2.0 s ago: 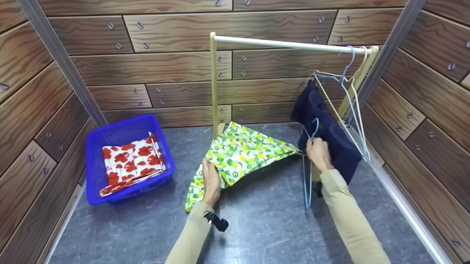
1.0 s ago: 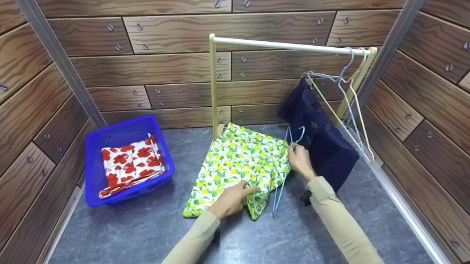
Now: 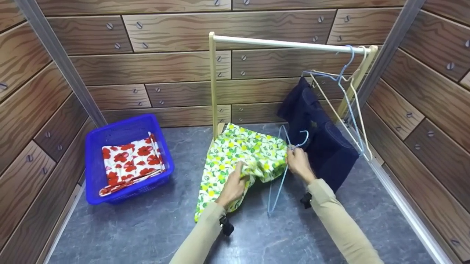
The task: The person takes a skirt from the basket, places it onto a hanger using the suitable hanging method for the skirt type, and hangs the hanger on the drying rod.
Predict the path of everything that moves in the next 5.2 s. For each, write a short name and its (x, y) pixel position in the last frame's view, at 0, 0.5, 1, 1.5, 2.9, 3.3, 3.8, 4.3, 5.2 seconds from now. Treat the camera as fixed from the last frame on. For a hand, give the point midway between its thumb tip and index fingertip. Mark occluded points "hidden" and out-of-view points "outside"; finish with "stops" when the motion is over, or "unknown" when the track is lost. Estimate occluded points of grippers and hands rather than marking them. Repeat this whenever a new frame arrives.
green lemon-print skirt: (239, 160) (238, 167) (242, 173) (242, 176) (247, 177) stops
light blue hanger: (283, 163) (278, 168) (274, 167) (265, 165) (250, 171) (248, 169) stops
left hand: (255, 174) (265, 193) (273, 203) (267, 201) (258, 158) (256, 157) (254, 155) (255, 155) (259, 157)
right hand: (292, 155) (281, 162) (280, 155) (272, 170) (268, 184) (268, 185) unknown

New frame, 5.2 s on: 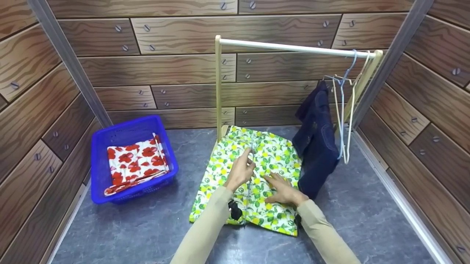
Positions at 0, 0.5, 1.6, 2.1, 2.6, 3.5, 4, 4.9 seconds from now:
green lemon-print skirt: (251, 178) (251, 177) (246, 170) (255, 151) (257, 149) (263, 147) (275, 143) (291, 130)
light blue hanger: (250, 169) (255, 164) (260, 137) (272, 124) (274, 121) (280, 118) (290, 111) (318, 91)
left hand: (262, 159) (264, 156) (268, 135) (269, 164) (271, 176) (269, 191) (275, 189) (278, 193)
right hand: (269, 189) (263, 182) (269, 179) (277, 166) (278, 162) (281, 158) (287, 153) (307, 137)

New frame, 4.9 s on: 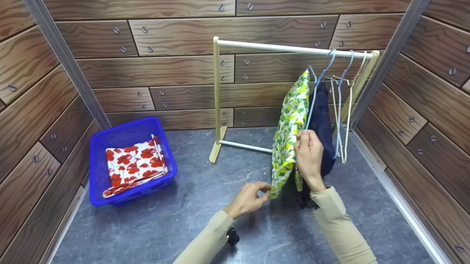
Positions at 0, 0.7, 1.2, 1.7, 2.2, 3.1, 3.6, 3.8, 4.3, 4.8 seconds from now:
green lemon-print skirt: (289, 131) (300, 128) (301, 128) (301, 133) stops
light blue hanger: (315, 92) (327, 86) (328, 85) (327, 90) (327, 89) (337, 92) (334, 92) stops
left hand: (277, 193) (285, 190) (287, 188) (288, 189) (289, 187) (291, 189) (294, 188) (291, 185) (275, 176) (245, 169)
right hand: (305, 138) (314, 129) (316, 125) (318, 127) (326, 119) (333, 117) (332, 119) (329, 121) (321, 126) (311, 135)

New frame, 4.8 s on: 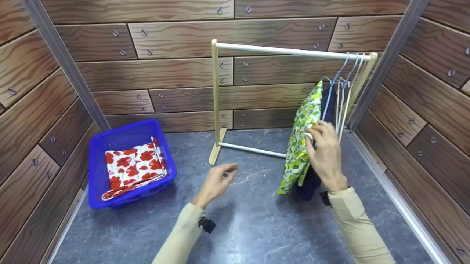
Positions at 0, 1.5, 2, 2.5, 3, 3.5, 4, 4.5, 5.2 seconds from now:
white skirt with red flowers: (134, 169) (134, 169) (135, 164) (137, 164) (141, 153) (154, 148) (178, 137) (197, 166) (227, 184)
left hand: (244, 171) (173, 172) (159, 183) (143, 185) (141, 155) (155, 134) (184, 119) (240, 147) (264, 184)
right hand: (310, 137) (277, 159) (270, 168) (267, 171) (267, 172) (267, 172) (264, 169) (255, 167) (266, 162)

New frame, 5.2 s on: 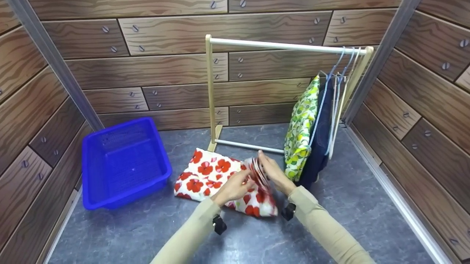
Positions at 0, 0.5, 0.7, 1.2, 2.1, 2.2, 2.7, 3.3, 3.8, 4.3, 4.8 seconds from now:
white skirt with red flowers: (224, 182) (230, 188) (230, 187) (240, 185) (247, 159) (247, 159) (248, 161) (247, 177) stops
left hand: (261, 180) (225, 182) (213, 181) (211, 180) (220, 158) (218, 161) (216, 169) (202, 195) (210, 185) (210, 194) (219, 206)
right hand: (263, 158) (256, 188) (262, 186) (275, 169) (285, 150) (282, 152) (282, 174) (273, 182) (272, 180) (271, 178) (276, 189)

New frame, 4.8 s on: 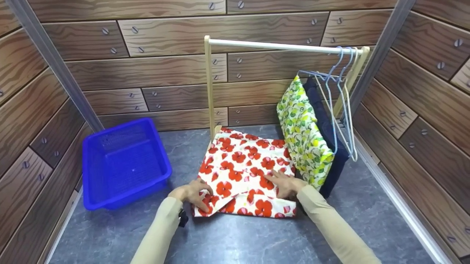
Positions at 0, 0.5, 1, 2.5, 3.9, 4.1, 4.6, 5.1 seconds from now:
left hand: (219, 205) (220, 203) (223, 195) (237, 202) stops
right hand: (276, 189) (273, 201) (274, 193) (273, 182) (346, 128) (348, 123) stops

